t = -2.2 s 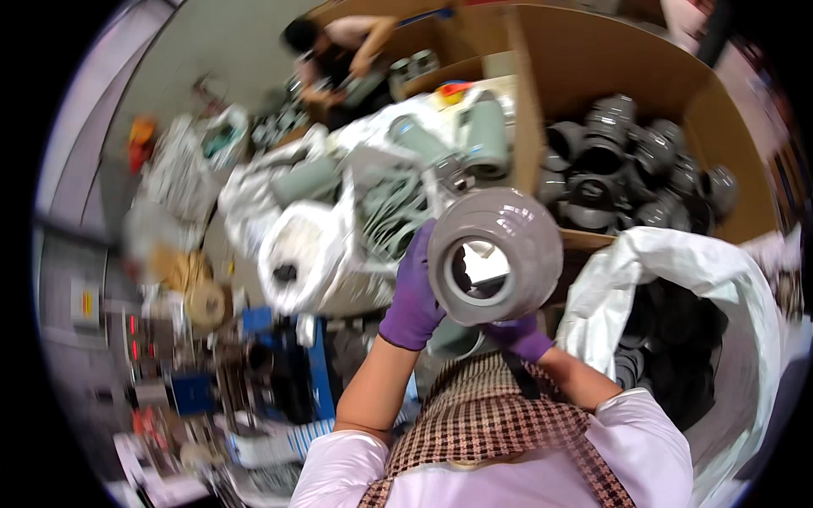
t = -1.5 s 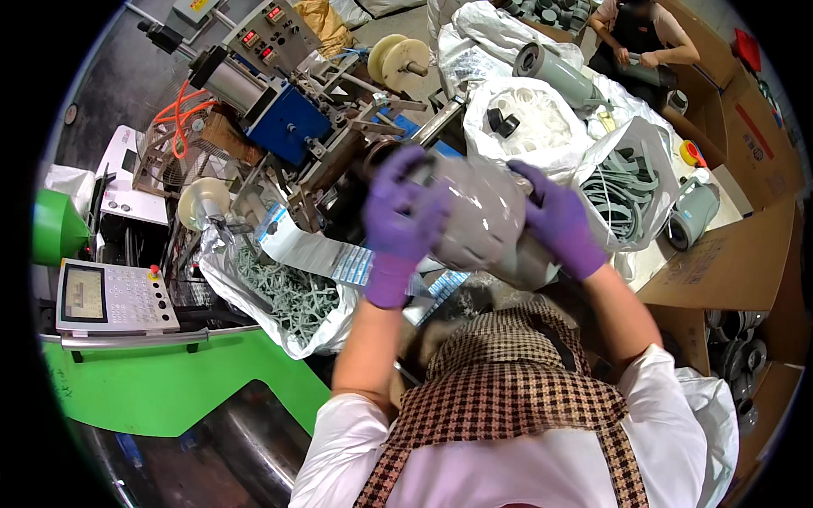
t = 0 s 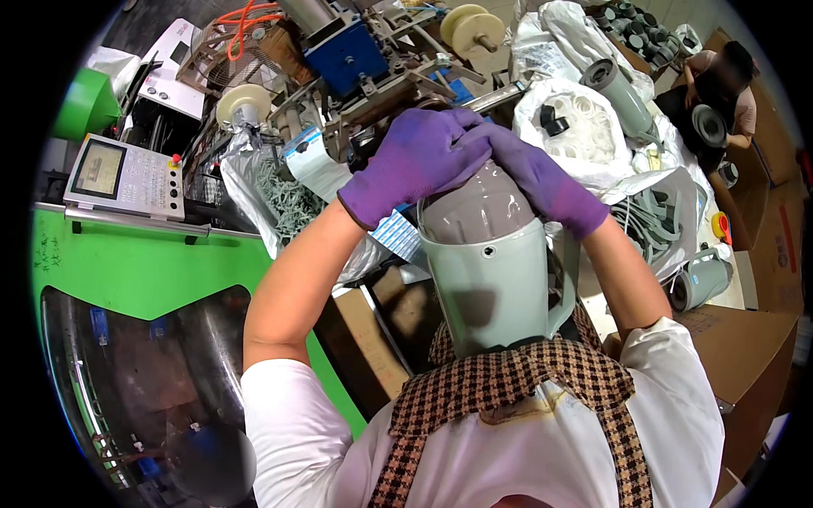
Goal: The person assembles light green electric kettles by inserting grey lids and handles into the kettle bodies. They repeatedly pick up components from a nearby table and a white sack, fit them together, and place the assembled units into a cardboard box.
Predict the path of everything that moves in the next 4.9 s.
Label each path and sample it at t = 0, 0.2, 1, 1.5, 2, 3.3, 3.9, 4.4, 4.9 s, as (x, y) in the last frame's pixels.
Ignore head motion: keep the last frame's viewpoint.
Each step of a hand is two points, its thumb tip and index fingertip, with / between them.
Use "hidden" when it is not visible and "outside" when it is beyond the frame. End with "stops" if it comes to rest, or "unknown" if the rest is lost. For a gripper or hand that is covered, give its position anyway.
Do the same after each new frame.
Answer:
light green kettle body: (490, 290) (467, 281) (459, 280) (462, 285) (471, 280) (476, 272) (488, 284) (454, 272) (404, 243)
grey domed kettle lid: (474, 201) (449, 190) (442, 188) (442, 197) (453, 195) (459, 184) (482, 199) (418, 188) (342, 308)
left hand: (489, 141)/(485, 122) (432, 129)/(432, 109) (424, 124)/(428, 109) (428, 136)/(431, 120) (452, 141)/(461, 130) (457, 121)/(467, 102) (469, 139)/(475, 113) (374, 132)/(398, 134) (329, 290)/(330, 271)
right hand: (493, 153)/(466, 140) (494, 165)/(481, 152) (508, 174)/(502, 145) (501, 177)/(489, 152) (461, 145)/(446, 132) (537, 168)/(525, 142) (476, 116)/(441, 109) (399, 157)/(388, 140) (557, 254)/(554, 245)

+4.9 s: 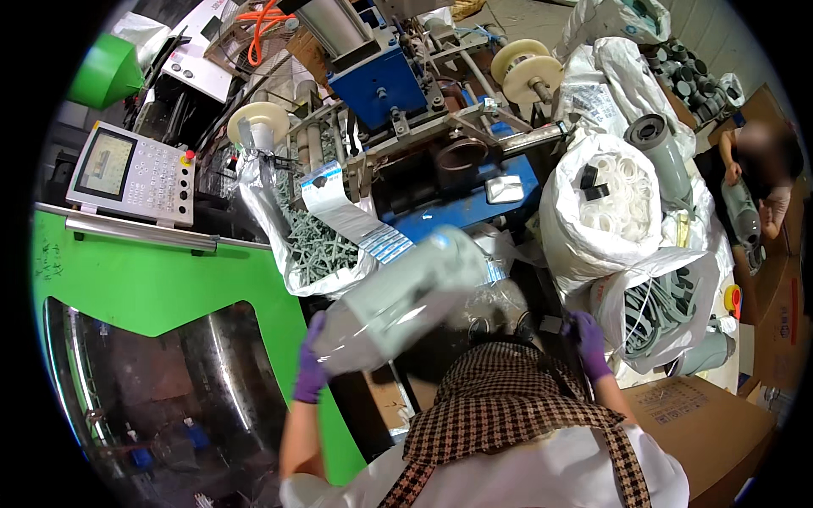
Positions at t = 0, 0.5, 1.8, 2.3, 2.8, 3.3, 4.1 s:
light green kettle body: (417, 282) (471, 171) (452, 153) stops
grey domed kettle lid: (346, 340) (477, 218) (466, 176) stops
strip of blue and white labels: (358, 226) (358, 226) (372, 236) (353, 221) (348, 226) (349, 233) (362, 235)
left hand: (336, 337)/(338, 315) (468, 241)/(473, 217) (320, 187)/(317, 175) (319, 185)/(314, 176) (301, 193)/(296, 182) (304, 202)/(300, 189) (308, 205)/(311, 187)
right hand: (568, 323)/(567, 312) (599, 327)/(593, 324) (430, 264)/(431, 243) (344, 192)/(357, 201) (342, 197)/(353, 210) (343, 200)/(353, 212) (337, 193)/(346, 167)

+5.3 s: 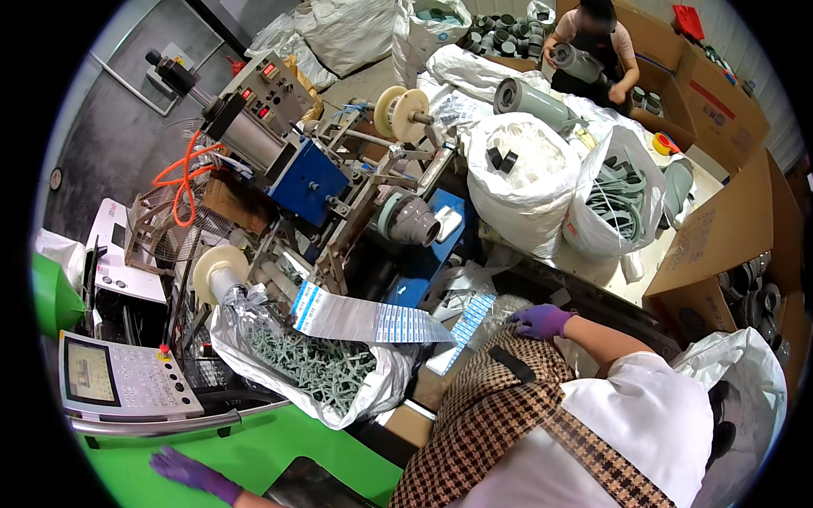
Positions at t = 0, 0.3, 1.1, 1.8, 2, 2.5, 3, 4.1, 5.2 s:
light green kettle body: hidden hidden hidden hidden hidden hidden outside outside (398, 442)
green sliding machine door with window: (241, 470) (242, 480) outside hidden hidden hidden hidden hidden outside
light green plastic sprue: hidden hidden hidden hidden hidden hidden hidden outside (431, 427)
left hand: (163, 455)/(148, 456) (145, 410)/(159, 419) (177, 485)/(199, 497) unknown
right hand: (518, 331)/(512, 319) (518, 315)/(513, 304) (588, 317)/(588, 316) (479, 321)/(478, 318) (492, 347)/(497, 342) (472, 361)/(471, 356) outside outside (456, 462)/(439, 463)

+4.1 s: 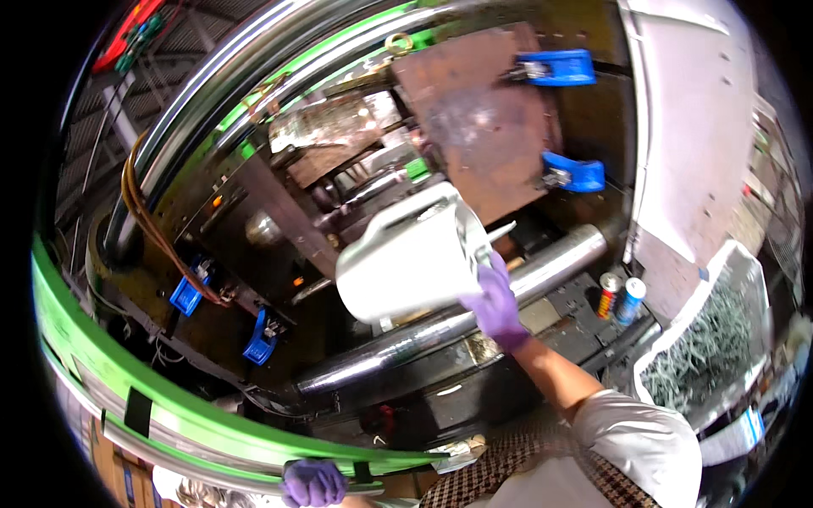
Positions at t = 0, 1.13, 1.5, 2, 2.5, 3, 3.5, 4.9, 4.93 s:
light green kettle body: (409, 260) outside outside outside outside (642, 447) (650, 432) (644, 451) (644, 450)
green sliding machine door with window: (210, 438) (642, 243) (693, 340) stops
strip of blue and white labels: (729, 439) (729, 439) (729, 439) (729, 439) (729, 439) (712, 434) stops
light green plastic sprue: (498, 234) outside outside outside hidden hidden hidden hidden hidden
left hand: (288, 505)/(303, 500) (744, 205)/(731, 189) outside outside (667, 464)/(679, 448) (589, 439)/(602, 425) (592, 438)/(602, 416) (580, 466)/(589, 451) (581, 465)/(589, 450)
right hand: (475, 286)/(476, 272) outside outside unknown

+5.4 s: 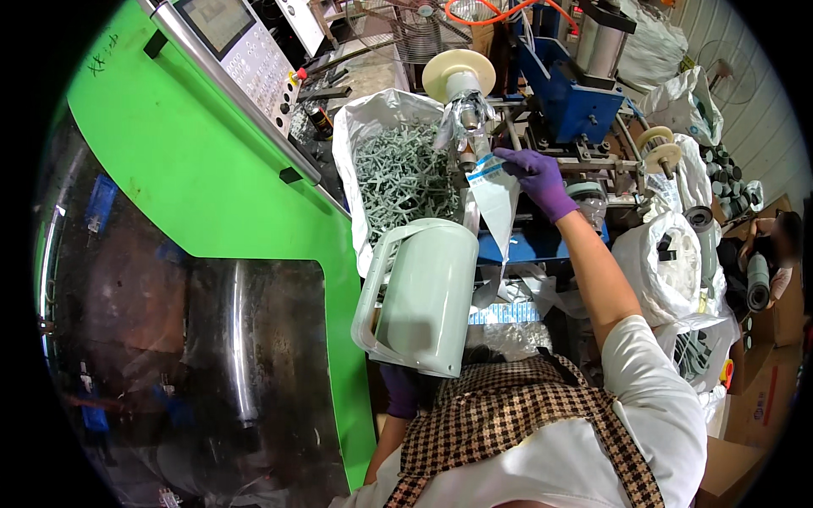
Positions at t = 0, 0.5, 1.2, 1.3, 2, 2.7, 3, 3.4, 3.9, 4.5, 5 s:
light green kettle body: (423, 298) (424, 296) (430, 287) (432, 287) (443, 278) (474, 281) (486, 281) (530, 307) (586, 433) (603, 462) (662, 409)
grey domed kettle lid: hidden hidden hidden hidden hidden hidden hidden hidden hidden (665, 469) (653, 446)
small blue and white sticker: hidden hidden hidden hidden hidden (524, 218) (541, 234) hidden hidden hidden hidden
left hand: (408, 354)/(404, 341) (416, 355)/(406, 344) (428, 349)/(415, 336) (429, 349)/(415, 335) (432, 339)/(422, 322) (418, 321)/(422, 301) (429, 313)/(437, 291) (473, 323)/(478, 299) (593, 397)/(606, 398) (647, 485)/(648, 482) (655, 431)/(669, 422)
right hand: (507, 166)/(498, 149) (514, 167)/(508, 158) (509, 188)/(507, 166) (508, 187)/(506, 166) (511, 177)/(511, 168) (527, 231)/(522, 220) (549, 240)/(541, 234) (600, 278)/(607, 278) (572, 461)/(615, 440) (592, 477)/(604, 469) (636, 443)/(656, 437)

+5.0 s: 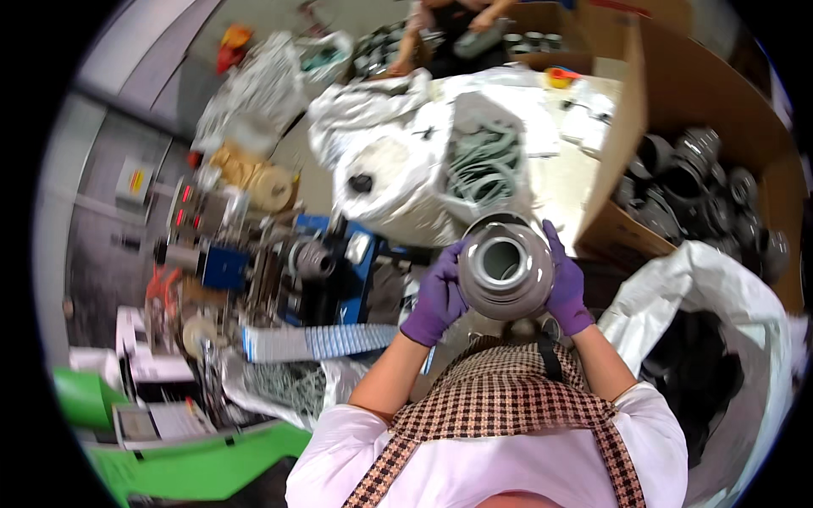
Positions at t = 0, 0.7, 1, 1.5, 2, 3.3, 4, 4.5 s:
light green kettle body: (498, 226) (339, 360) (334, 336) (365, 309) (375, 293) (354, 287) (322, 326) (352, 395)
grey domed kettle lid: (506, 271) (232, 313) (262, 287) (291, 263) (286, 242) (309, 253) (281, 294) (297, 453)
left hand: (472, 273)/(479, 243) (194, 303)/(205, 289) (232, 270)/(239, 254) (260, 244)/(273, 234) (250, 224)/(262, 207) (281, 232)/(289, 218) (241, 280)/(253, 264) (308, 440)/(302, 430)
right hand: (532, 269)/(542, 233) (310, 288)/(311, 290) (305, 245)/(313, 253) (340, 220)/(338, 229) (358, 208)/(344, 214) (282, 241)/(281, 203) (256, 257)/(263, 273) (348, 274)/(354, 255)

